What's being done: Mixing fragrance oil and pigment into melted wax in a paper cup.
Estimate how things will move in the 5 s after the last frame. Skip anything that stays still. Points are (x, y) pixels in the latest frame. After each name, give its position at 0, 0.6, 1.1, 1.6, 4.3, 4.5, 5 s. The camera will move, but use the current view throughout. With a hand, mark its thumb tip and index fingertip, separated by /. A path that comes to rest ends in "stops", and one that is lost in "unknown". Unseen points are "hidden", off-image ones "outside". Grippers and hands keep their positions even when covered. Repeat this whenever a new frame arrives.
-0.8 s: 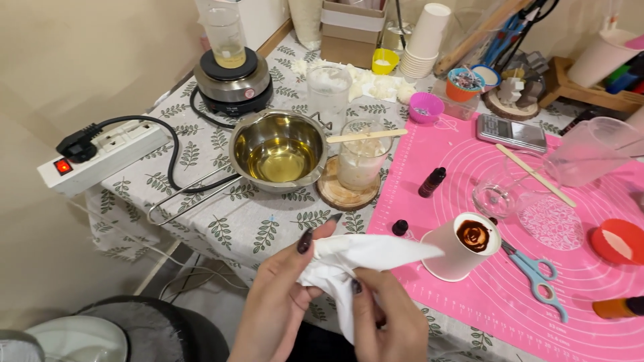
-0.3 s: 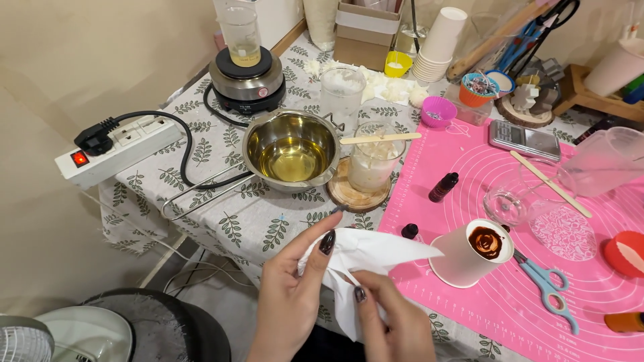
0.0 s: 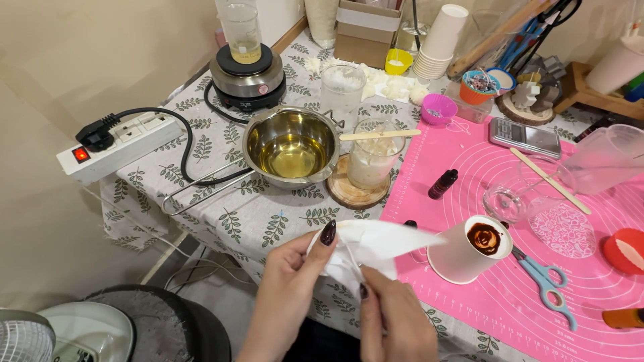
white paper tissue: (367, 249) (356, 287) (354, 253) (359, 258) (341, 245) (361, 249) (355, 292)
small white plastic spoon: (354, 265) (372, 276) (337, 273) (366, 266) hidden hidden hidden
left hand: (327, 235)/(347, 230) (335, 263)/(345, 251) (316, 239)/(334, 234) (326, 252)/(340, 224) (302, 221)/(317, 219) (302, 232)/(321, 232) (272, 264)/(314, 243)
right hand: (368, 292)/(368, 272) (384, 292)/(380, 271) (346, 298)/(337, 281) (378, 299)/(371, 283) unknown

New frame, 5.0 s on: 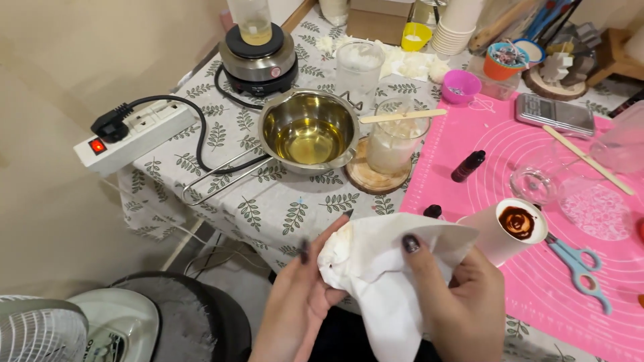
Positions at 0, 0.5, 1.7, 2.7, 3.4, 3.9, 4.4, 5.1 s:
white paper tissue: (387, 274) (362, 296) (392, 286) (382, 284) (430, 294) (414, 313) (403, 301) (420, 314)
left hand: (305, 246)/(344, 226) (346, 283)/(349, 239) (358, 274)/(356, 232) (325, 262)/(340, 241) (327, 253)/(335, 221) (333, 293)/(358, 283) (337, 284)/(383, 245) (360, 280)/(376, 277)
right hand: (411, 251)/(404, 239) (354, 311)/(360, 256) (446, 270)/(436, 251) (452, 261)/(447, 260) (493, 274)/(483, 268) (489, 263)/(476, 260) (468, 298)/(450, 293) (439, 293)/(437, 283)

